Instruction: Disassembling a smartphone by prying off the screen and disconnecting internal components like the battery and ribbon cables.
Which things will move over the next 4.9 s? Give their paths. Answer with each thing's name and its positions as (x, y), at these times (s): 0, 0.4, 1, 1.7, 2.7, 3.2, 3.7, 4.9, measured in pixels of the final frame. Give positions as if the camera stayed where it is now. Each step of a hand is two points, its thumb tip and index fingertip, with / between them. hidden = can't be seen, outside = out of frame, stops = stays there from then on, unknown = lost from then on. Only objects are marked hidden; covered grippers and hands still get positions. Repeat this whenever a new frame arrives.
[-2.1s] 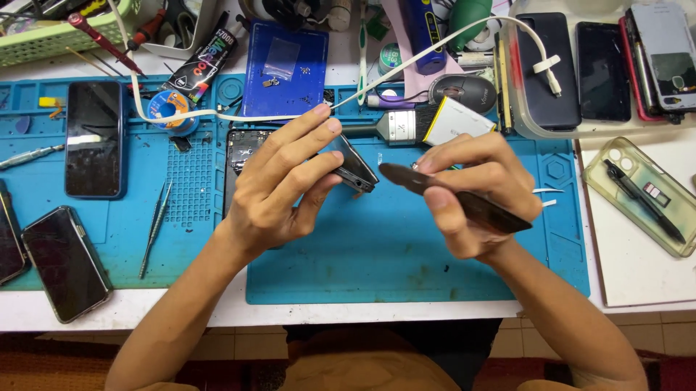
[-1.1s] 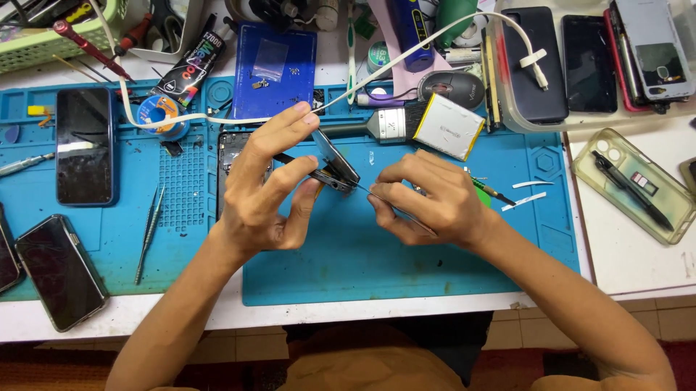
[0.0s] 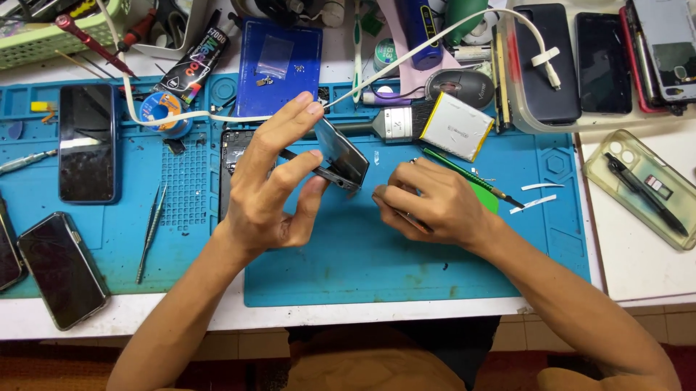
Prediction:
smartphone frame with exposed circuit boards: (322, 171) (315, 192) (322, 226) (325, 210) (281, 159) (272, 151) (265, 153) (314, 173)
phone display panel with metallic back: (340, 151) (335, 158) (352, 198) (362, 221) (421, 186) (439, 178) (432, 174) (399, 142)
flat metal pry blade: (411, 218) (406, 218) (433, 189) (398, 210) stops
left hand: (318, 175)/(321, 159) (362, 226)/(305, 188) (343, 277)/(332, 233) (329, 267)/(320, 235) (185, 119)/(263, 98) (162, 121)/(228, 99) (155, 128)/(223, 100) (309, 128)/(285, 132)
right hand: (377, 196)/(384, 199) (385, 204)/(387, 200) (408, 199)/(432, 200) (352, 224)/(350, 171) (368, 231)/(406, 146) (378, 211)/(428, 130) (376, 209)/(423, 129) (397, 140)/(375, 135)

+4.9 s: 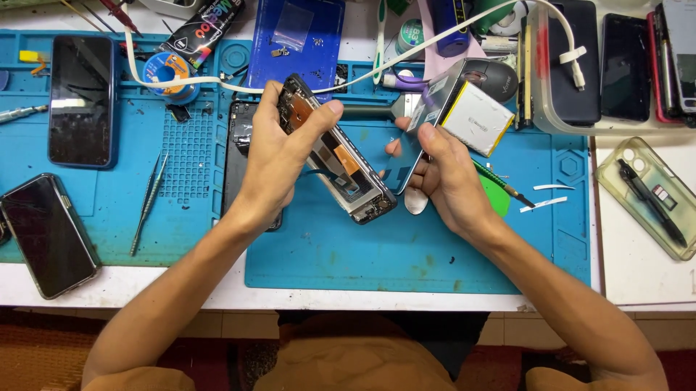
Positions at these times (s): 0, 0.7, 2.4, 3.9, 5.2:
smartphone frame with exposed circuit boards: (336, 152) (335, 151) (347, 135) (364, 127) (363, 141)
phone display panel with metallic back: (424, 128) (435, 133) (508, 120) (411, 105) (378, 224)
left hand: (337, 103)/(308, 106) (332, 115)/(314, 95) (348, 156)/(328, 30) (329, 96)/(310, 50) (334, 104)/(325, 65)
right hand: (425, 126)/(397, 119) (434, 147)/(408, 112) (486, 169)/(450, 150) (421, 132)/(382, 120) (423, 186)/(370, 132)

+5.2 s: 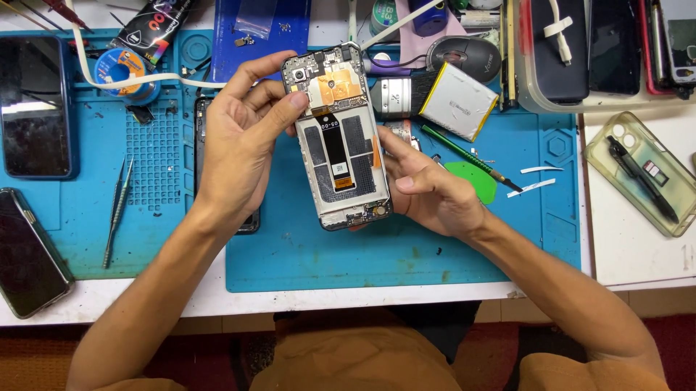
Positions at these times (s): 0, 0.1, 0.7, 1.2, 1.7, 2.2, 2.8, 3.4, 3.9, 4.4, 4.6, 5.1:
smartphone frame with exposed circuit boards: (337, 137) (337, 136) (324, 156) (311, 150) (306, 146) (311, 146) (312, 151) (355, 143) (386, 133) (500, 155) (617, 166) outside
left hand: (301, 100)/(290, 57) (300, 98)/(289, 58) (271, 91)/(305, 67) (259, 86)/(283, 52) (258, 81)/(342, 98) (269, 84)/(328, 75) (273, 91)/(343, 97) (323, 77)/(385, 86) (357, 65)/(410, 72) (482, 73)/(531, 95) (639, 86)/(678, 136) outside
right hand: (402, 184)/(346, 126) (402, 184)/(349, 125) (359, 198)/(323, 146) (346, 184)/(324, 190) (342, 179)/(329, 193) (342, 173)/(339, 193) (343, 172)/(347, 192) (383, 154)/(405, 173) (417, 137)/(423, 158) (542, 166)/(540, 197) (671, 194)/(633, 210) outside

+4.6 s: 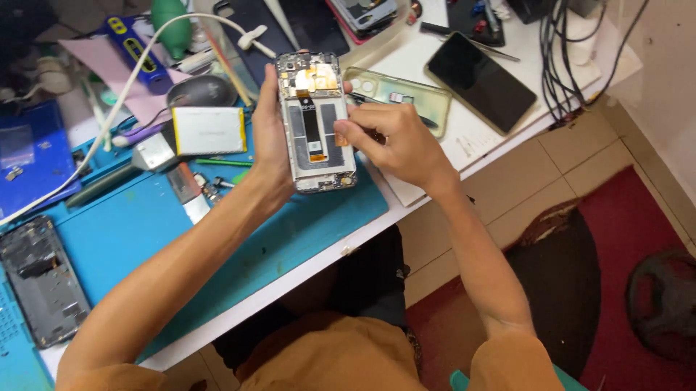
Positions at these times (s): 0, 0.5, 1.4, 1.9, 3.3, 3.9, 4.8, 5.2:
smartphone frame with exposed circuit boards: (316, 122) (403, 83) (393, 82) (308, 104) (182, 148) (42, 197) (40, 211) (35, 214)
curved-tip metal tweezers: (493, 51) (493, 51) (469, 56) (466, 55) (272, 123) (169, 199) (190, 235) (189, 236)
black smartphone in olive case: (481, 83) (468, 87) (459, 87) stops
left hand: (270, 67)/(340, 80) (377, 22)/(427, 41) (364, 20)/(420, 45) (257, 40)/(339, 52) (111, 105)/(205, 99) outside outside outside/(35, 161)
right hand: (340, 125)/(345, 146) (473, 120)/(492, 64) (474, 55)/(473, 47) (474, 55)/(464, 49) (261, 140)/(256, 129) (159, 210)/(154, 202) (179, 246)/(174, 237) (183, 244)/(168, 235)

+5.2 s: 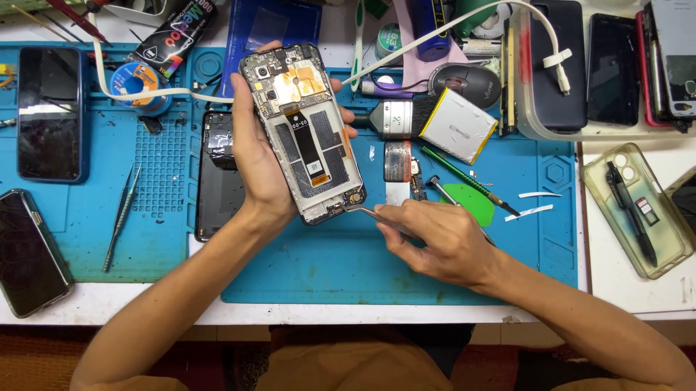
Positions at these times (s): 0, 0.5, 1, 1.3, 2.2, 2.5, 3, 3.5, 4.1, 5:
smartphone frame with exposed circuit boards: (302, 134) (299, 130) (301, 130) (299, 129) (320, 144) (332, 152) (344, 150) (325, 159) (317, 157) (325, 156)
phone display panel with metallic back: hidden hidden hidden hidden hidden (303, 170) (306, 156) (301, 179) hidden hidden
curved-tip metal tweezers: (389, 223) (383, 217) (385, 214) (398, 195) (417, 197) (409, 199) (409, 187) (407, 207) (406, 219) (391, 231)
left hand: (234, 81)/(330, 79) (230, 77)/(324, 75) (234, 79)/(287, 43) (230, 77)/(289, 42) (262, 83)/(355, 98) (280, 99)/(361, 107) (301, 125)/(293, 89) (267, 124)/(280, 93) (238, 92)/(285, 78) (257, 91)/(357, 113)
right hand: (381, 227)/(380, 214) (386, 216)/(377, 224) (386, 213)/(379, 219) (404, 194)/(392, 199) (371, 224)/(395, 211) (358, 253)/(382, 201) (354, 242)/(401, 199) (353, 251)/(400, 214) (363, 252)/(379, 206) (372, 226)/(379, 202)

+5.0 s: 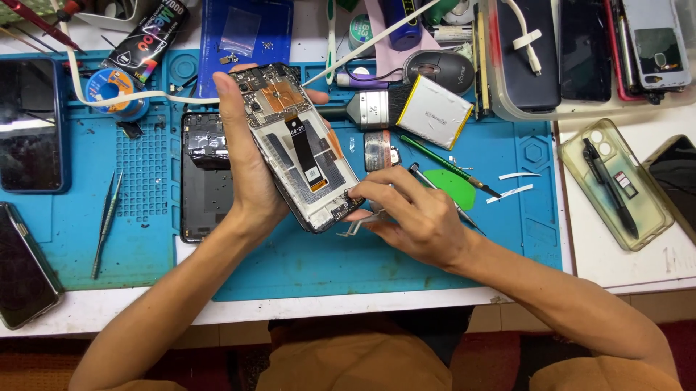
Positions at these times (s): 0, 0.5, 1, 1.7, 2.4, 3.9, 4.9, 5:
smartphone frame with exposed circuit boards: (298, 148) (309, 147) (315, 131) (302, 148) (297, 150) (308, 150) (343, 144) (346, 137)
phone display panel with metallic back: hidden (295, 181) (306, 162) hidden hidden (285, 194) (299, 172) (297, 163)
curved-tip metal tweezers: (372, 219) (376, 228) (399, 212) (387, 251) (384, 260) (388, 267) (426, 155) (434, 150)
left hand: (219, 85)/(327, 103) (231, 82)/(328, 112) (237, 87)/(296, 92) (224, 82)/(346, 90) (213, 90)/(271, 66) (216, 91)/(287, 53) (269, 75)/(309, 52) (263, 74)/(306, 51)
right hand: (353, 216)/(357, 192) (362, 210)/(371, 183) (372, 182)/(374, 164) (363, 225)/(362, 202) (357, 228)/(353, 217) (368, 233)/(366, 214) (390, 180)/(383, 175) (397, 174)/(386, 169)

